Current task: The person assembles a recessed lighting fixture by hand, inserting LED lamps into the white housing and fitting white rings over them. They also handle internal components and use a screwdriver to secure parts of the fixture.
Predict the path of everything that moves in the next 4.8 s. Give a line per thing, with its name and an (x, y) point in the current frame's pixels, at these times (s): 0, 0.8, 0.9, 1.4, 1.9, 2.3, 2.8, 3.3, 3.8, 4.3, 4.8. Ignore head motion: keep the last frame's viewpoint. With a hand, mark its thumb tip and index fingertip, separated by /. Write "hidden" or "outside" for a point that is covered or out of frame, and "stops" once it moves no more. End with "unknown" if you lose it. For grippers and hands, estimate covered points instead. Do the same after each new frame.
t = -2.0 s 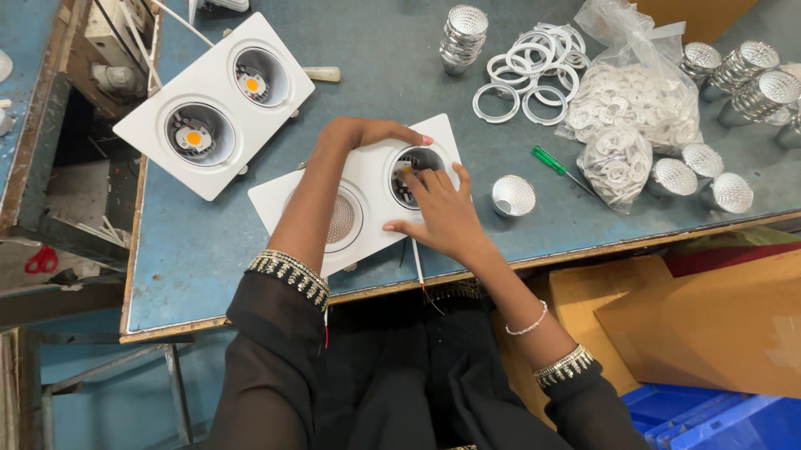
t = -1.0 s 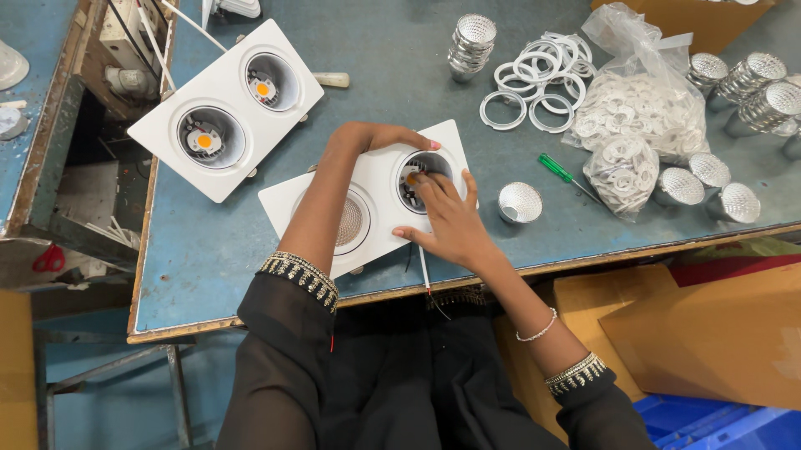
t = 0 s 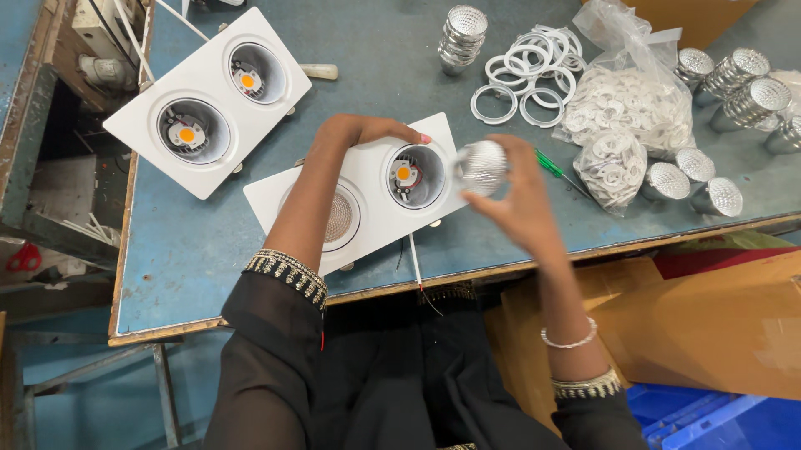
silver reflector cup: (482, 167) (416, 175) (415, 175) (413, 178) (413, 180) (414, 180) (416, 180) stops
right hand: (465, 202)/(491, 147) (399, 203)/(428, 154) (397, 200)/(426, 159) (416, 212)/(414, 156) (408, 212)/(417, 156) (407, 212)/(422, 156) (408, 208)/(418, 157) (417, 207)/(420, 154) (413, 206)/(430, 154) (406, 204)/(435, 159) (399, 195)/(442, 176)

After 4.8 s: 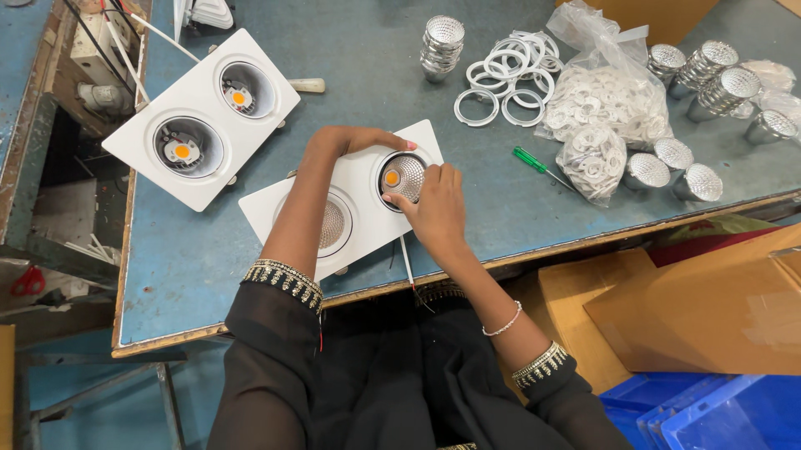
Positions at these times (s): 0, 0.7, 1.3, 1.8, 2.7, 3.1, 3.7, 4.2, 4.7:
silver reflector cup: (403, 179) (404, 181) (402, 176) (401, 175) (403, 185) (404, 185) (401, 178) (388, 157) (391, 157)
left hand: (414, 148)/(400, 164) (415, 148)/(401, 163) (408, 139)/(397, 161) (403, 137)/(391, 154) (412, 149)/(401, 165) (410, 150)/(401, 161) (405, 141)/(391, 154) (378, 125)/(375, 135) (378, 125)/(373, 138)
right hand: (385, 199)/(426, 179) (398, 210)/(410, 159) (397, 207)/(407, 153) (483, 133)/(476, 110) (401, 214)/(407, 164) (396, 212)/(403, 164) (391, 202)/(403, 158) (388, 181)/(390, 142) (477, 123)/(470, 106)

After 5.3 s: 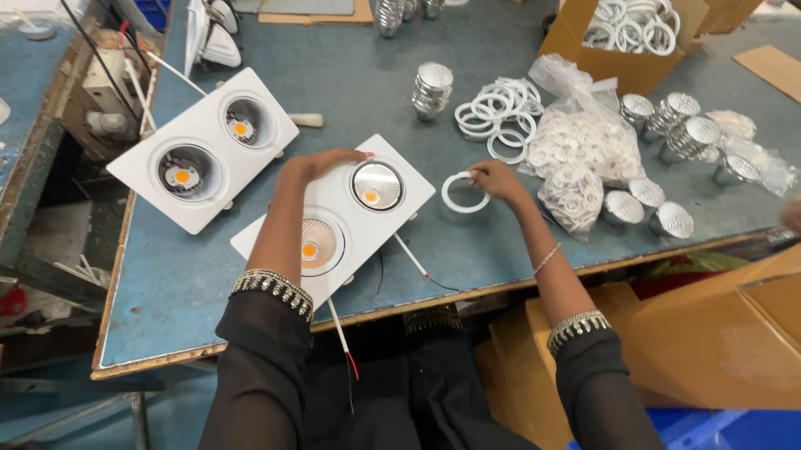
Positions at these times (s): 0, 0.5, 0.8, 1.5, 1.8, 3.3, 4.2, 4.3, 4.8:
white plastic ring: (466, 193) (458, 197) (467, 181) (378, 180) (378, 183) (373, 184) stops
right hand: (473, 170)/(469, 169) (443, 217)/(477, 181) (446, 192)/(486, 167) (362, 199)/(401, 161) (357, 200)/(401, 165) (349, 203)/(396, 181) (380, 197)/(384, 165) (387, 203)/(376, 172) (377, 209)/(358, 177)

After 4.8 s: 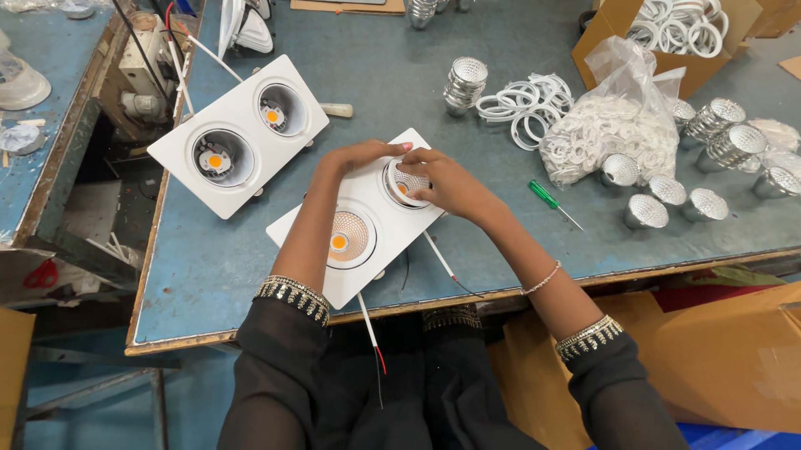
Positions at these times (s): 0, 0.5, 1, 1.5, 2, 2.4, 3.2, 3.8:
white double downlight fixture: (363, 219) (364, 220) (363, 220) (367, 221) (372, 226) (383, 234) (393, 242) (400, 245)
white plastic ring: (412, 179) (414, 181) (412, 179) (414, 182) (415, 187) (424, 202) (426, 203) (429, 205)
left hand: (409, 148)/(400, 161) (413, 148)/(402, 160) (405, 141)/(398, 160) (404, 133)/(402, 153) (415, 143)/(410, 170) (432, 160)/(422, 184) (404, 161)/(412, 188) (404, 166)/(394, 193)
right hand: (412, 201)/(396, 168) (417, 203)/(403, 168) (415, 188)/(415, 159) (396, 198)/(423, 160) (396, 202)/(424, 168) (406, 219)/(434, 181) (422, 217)/(444, 180) (428, 215)/(445, 184)

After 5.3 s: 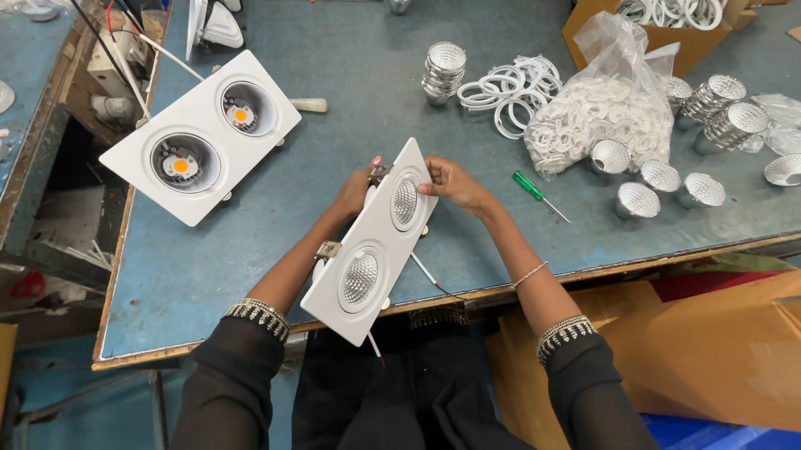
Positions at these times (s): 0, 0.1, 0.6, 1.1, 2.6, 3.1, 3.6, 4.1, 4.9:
white double downlight fixture: (374, 241) (375, 243) (378, 245) (371, 224) (354, 84) stops
white double downlight fixture: (202, 138) (202, 138) (202, 138) (202, 136) (232, 204) (324, 234) (337, 228) (340, 225) (344, 231)
short black wire piece: (361, 265) (361, 265) (361, 265) (361, 265) (361, 265) (366, 282) (432, 248) (446, 244) (446, 244)
left hand: (377, 160)/(384, 186) (378, 161)/(383, 187) (392, 217)/(377, 169) (212, 119)/(186, 90) (181, 216)/(160, 190) (283, 232)/(272, 202) (263, 250)/(260, 229) (262, 257)/(260, 240) (264, 258)/(263, 243)
right hand: (417, 190)/(410, 173) (416, 191)/(409, 172) (412, 285)/(413, 268) (388, 205)/(385, 202) (393, 263)/(381, 252) (386, 292)/(375, 277) (432, 260)/(443, 261) (268, 313)/(290, 259) (281, 290)/(296, 242)

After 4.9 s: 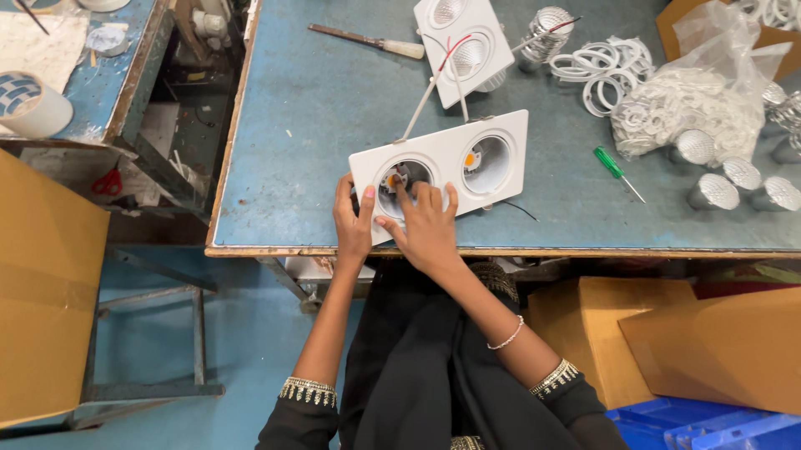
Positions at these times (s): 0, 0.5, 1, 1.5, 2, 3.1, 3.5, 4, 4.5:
white double downlight fixture: (441, 176) (433, 176) (426, 179) (429, 179) (426, 178) (421, 171) (456, 167) (437, 176) (426, 203)
silver reflector cup: (715, 193) (715, 193) (715, 193) (715, 193) (715, 193) (715, 193) (703, 181) (645, 161) (513, 174)
left hand: (370, 186)/(365, 175) (368, 189)/(364, 177) (372, 191)/(362, 180) (381, 204)/(374, 182) (379, 205)/(373, 182) (374, 198)/(358, 179) (380, 168)/(352, 148) (496, 135)/(450, 143) (489, 153)/(446, 163)
right hand: (378, 220)/(398, 178) (399, 209)/(409, 201) (471, 172)/(470, 163) (470, 175)/(472, 163) (467, 176)/(469, 163) (648, 177)/(668, 167) (677, 182)/(723, 174) (637, 182)/(641, 148) (487, 207)/(495, 156)

